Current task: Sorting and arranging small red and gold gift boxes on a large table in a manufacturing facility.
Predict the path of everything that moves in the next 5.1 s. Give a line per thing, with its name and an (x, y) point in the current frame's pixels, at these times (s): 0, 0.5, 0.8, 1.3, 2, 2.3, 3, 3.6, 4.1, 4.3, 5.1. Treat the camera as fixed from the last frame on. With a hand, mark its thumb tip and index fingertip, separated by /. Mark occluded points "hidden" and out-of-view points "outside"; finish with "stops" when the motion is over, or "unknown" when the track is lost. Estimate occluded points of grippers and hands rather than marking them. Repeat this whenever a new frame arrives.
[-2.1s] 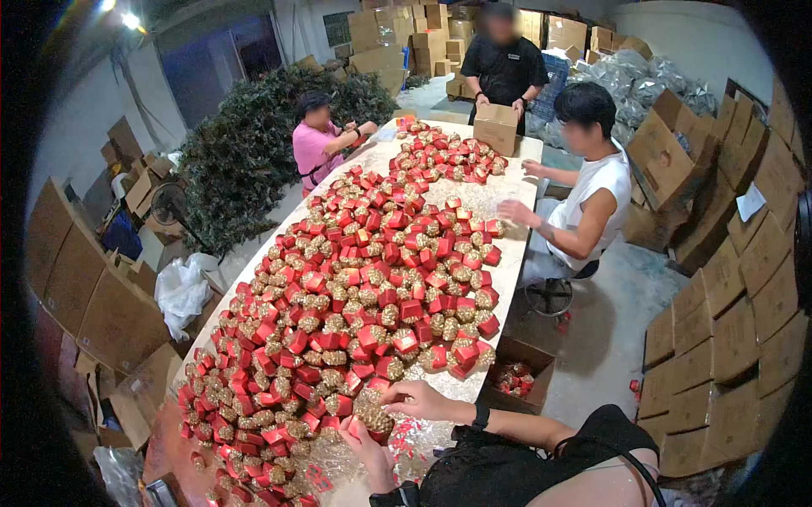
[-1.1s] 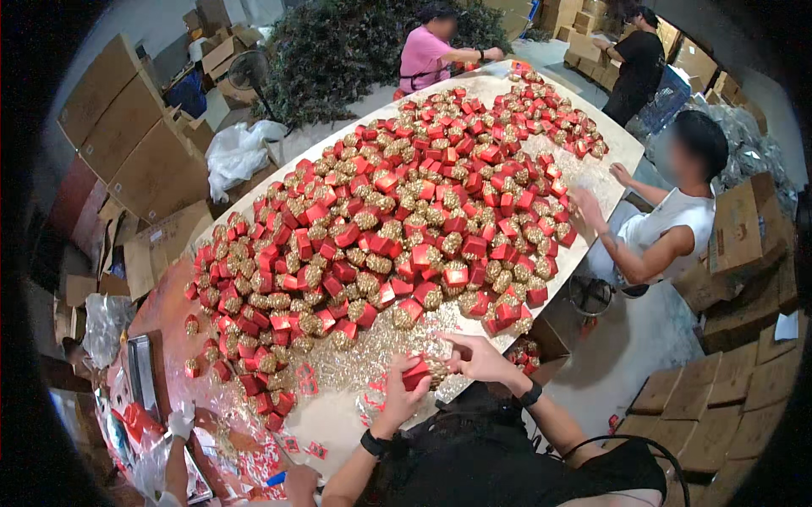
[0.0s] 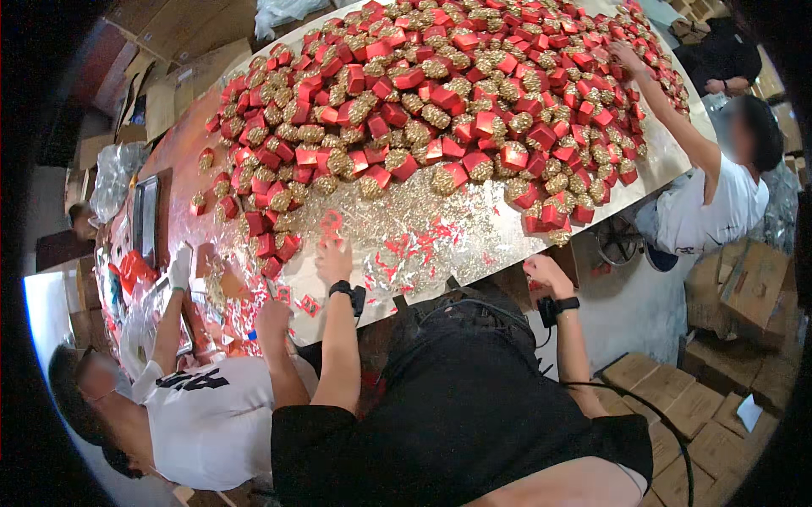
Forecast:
red and gold gift box: (448, 179) (448, 179) (448, 179) (448, 179) (452, 176) (454, 196) (447, 209) (446, 214) (448, 220) (453, 224) (468, 235)
small red paper tag: hidden hidden (400, 242) (442, 235) (476, 224) hidden hidden hidden hidden hidden hidden
left hand: (348, 246)/(327, 239) (360, 259)/(354, 250) (384, 249)/(380, 246) (428, 229)/(431, 234) (460, 191)/(453, 171) (468, 192)/(447, 170) (421, 188)/(447, 190) (433, 201)/(434, 198) (434, 213)/(430, 214) (453, 220)/(437, 217) (472, 235)/(455, 233)
right hand: (525, 269)/(527, 266) (452, 249)/(451, 243) (421, 250)/(414, 228) (445, 245)/(438, 224) (505, 215)/(494, 211) (540, 220)/(532, 209) (475, 200)/(474, 190) (482, 205)/(481, 201) (486, 217)/(489, 217) (490, 217)/(492, 214) (511, 227)/(509, 229)

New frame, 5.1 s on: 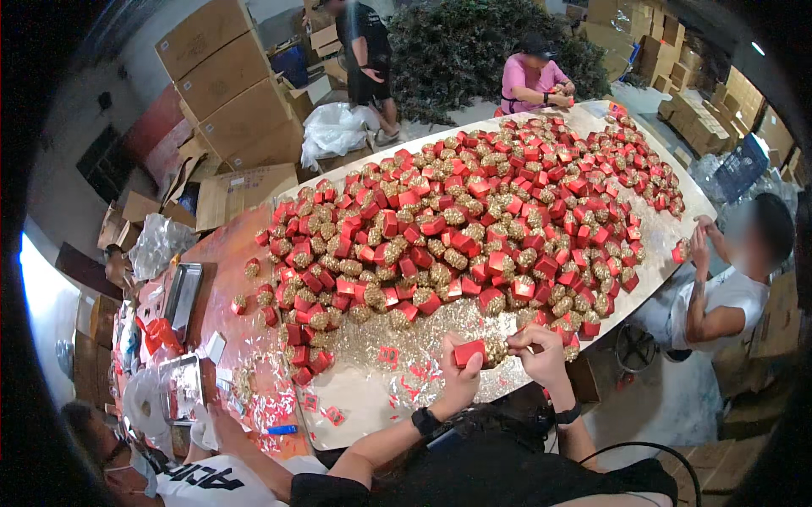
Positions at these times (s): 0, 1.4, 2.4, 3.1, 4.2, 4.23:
red and gold gift box: (403, 316) (403, 316) (406, 320) (429, 316) (431, 339) (430, 340)
small red paper tag: (388, 356) (461, 346) (481, 316) (476, 295) (463, 309) (463, 311)
left hand: (483, 351)/(469, 351) (460, 357)/(462, 356) (415, 330)/(394, 313) (404, 317)/(422, 309) (429, 336)/(421, 332) (428, 337)/(421, 333)
right hand: (517, 344)/(514, 346) (464, 352)/(462, 341) (496, 317)/(486, 321) (455, 321)/(452, 312) (465, 329)/(466, 327) (464, 329)/(466, 326)

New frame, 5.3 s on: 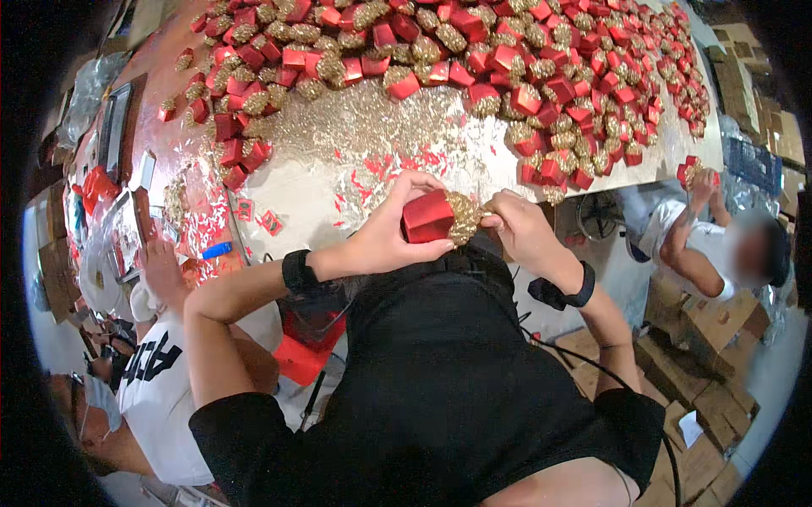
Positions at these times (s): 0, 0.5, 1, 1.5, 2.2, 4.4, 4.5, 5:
red and gold gift box: (439, 218) (452, 263) (461, 263) (524, 227) hidden hidden hidden hidden
red and gold gift box: (482, 100) (482, 100) (482, 100) (482, 100) (482, 100) (457, 145) (457, 148) (463, 153)
small red paper tag: (270, 223) (270, 223) (270, 223) (323, 201) (397, 175) (512, 146) (519, 126) (531, 126)
left hand: (446, 235)/(435, 186) (437, 285)/(461, 246) (442, 271)/(464, 241) (284, 199)/(251, 203) (397, 189)/(384, 162) (471, 164)/(442, 127) (470, 164)/(440, 128) (480, 169)/(448, 130)
right hand: (489, 215)/(493, 209) (477, 256)/(475, 250) (489, 265)/(482, 260) (538, 245)/(542, 240) (417, 186)/(410, 165) (500, 143)/(484, 126) (503, 141)/(488, 125) (500, 147)/(493, 135)

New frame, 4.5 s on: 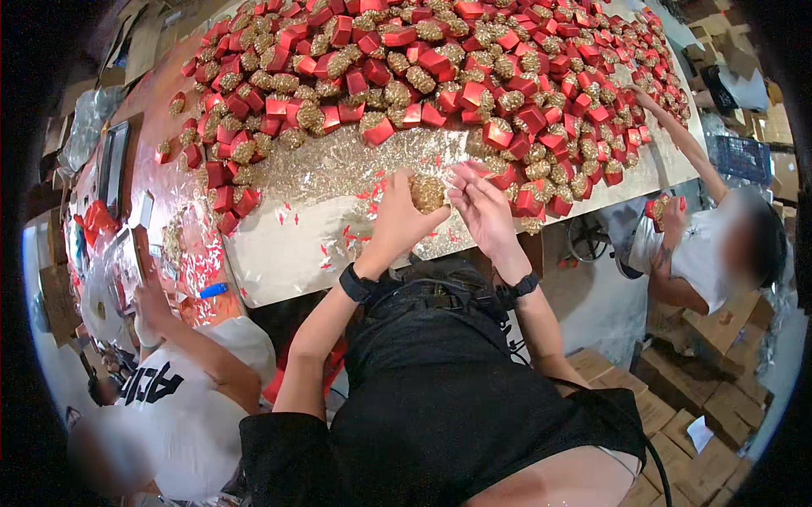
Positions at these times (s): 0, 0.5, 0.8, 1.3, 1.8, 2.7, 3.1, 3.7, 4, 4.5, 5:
red and gold gift box: (425, 194) (431, 198) (433, 201) (437, 199) (489, 210) hidden hidden hidden hidden hidden hidden
red and gold gift box: hidden hidden hidden hidden hidden hidden hidden hidden (238, 173) (318, 156) (395, 181)
small red paper tag: (472, 174) (484, 170) (464, 184) (448, 180) (508, 207) hidden hidden hidden hidden hidden hidden
small red paper tag: hidden hidden hidden hidden hidden hidden (381, 200) (394, 166) hidden hidden hidden
left hand: (442, 208)/(412, 174) (450, 211)/(418, 176) (446, 215)/(417, 178) (441, 223)/(410, 187) (415, 209)/(397, 183) (420, 193)/(413, 168) (384, 180)/(382, 168) (248, 146)/(218, 148) (240, 161)/(218, 166) (296, 159)/(299, 153) (393, 179)/(375, 166)
right hand: (472, 182)/(457, 167) (469, 188)/(463, 176) (455, 197)/(454, 189) (460, 199)/(455, 195) (516, 215)/(518, 212) (449, 210)/(450, 178) (407, 204)/(413, 210) (428, 180)/(419, 181) (437, 183)/(430, 182) (390, 161)/(387, 153) (432, 168)/(432, 160)

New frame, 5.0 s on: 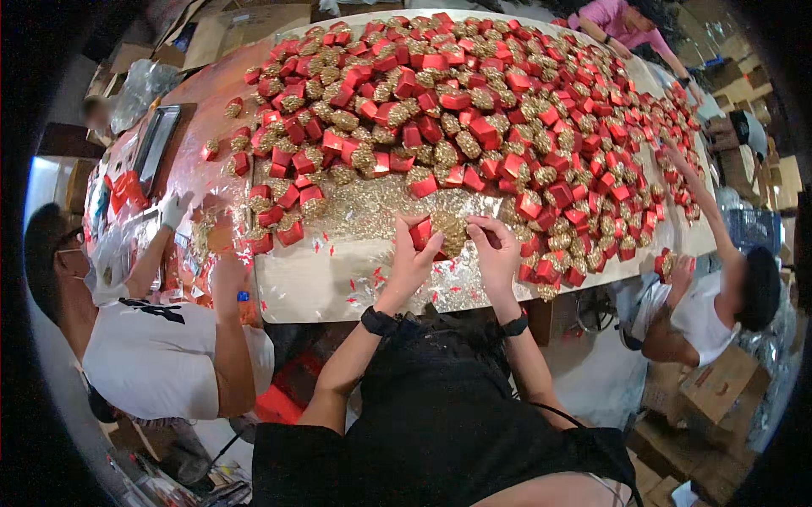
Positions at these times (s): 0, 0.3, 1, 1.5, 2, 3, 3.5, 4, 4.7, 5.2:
red and gold gift box: (438, 234) (451, 248) (512, 281) (513, 312) hidden hidden hidden hidden hidden hidden
red and gold gift box: hidden hidden hidden hidden (527, 422) (527, 422) (527, 422) (527, 422) (521, 415) (476, 451)
red and gold gift box: hidden hidden hidden hidden hidden hidden hidden (408, 355) (454, 360) (481, 426)
left hand: (437, 232)/(422, 217) (454, 252)/(436, 230) (428, 261)/(423, 244) (345, 289)/(326, 275) (396, 266)/(392, 265) (529, 353)/(528, 356) (570, 372)/(571, 370) (534, 410)/(535, 423) (523, 410)/(517, 407) (481, 439)/(472, 443)
right hand: (472, 228)/(473, 221) (483, 246)/(481, 239) (541, 294)/(542, 286) (504, 322)/(505, 321) (464, 365)/(459, 366) (415, 423)/(413, 418) (464, 382)/(463, 377) (425, 333)/(418, 333) (445, 364)/(443, 360) (469, 435)/(466, 431)

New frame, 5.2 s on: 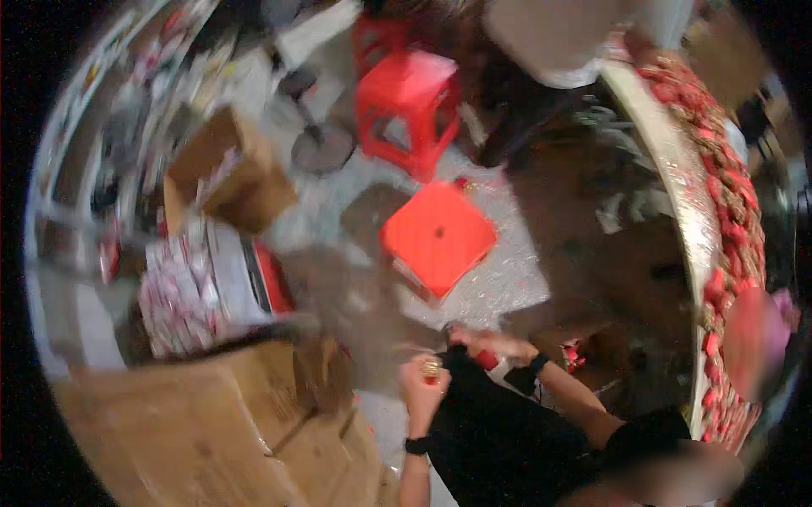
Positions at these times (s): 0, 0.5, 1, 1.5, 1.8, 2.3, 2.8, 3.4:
red and gold gift box: (431, 370) (668, 364) hidden hidden hidden hidden hidden hidden
red and gold gift box: (486, 359) (645, 349) hidden hidden hidden hidden hidden hidden
left hand: (442, 372)/(429, 361) (634, 383)/(654, 339) unknown
right hand: (467, 345)/(456, 341) (640, 363)/(629, 358) (619, 371)/(620, 377) (623, 345)/(617, 341) (670, 294)/(667, 287) (661, 284)/(656, 276) stops

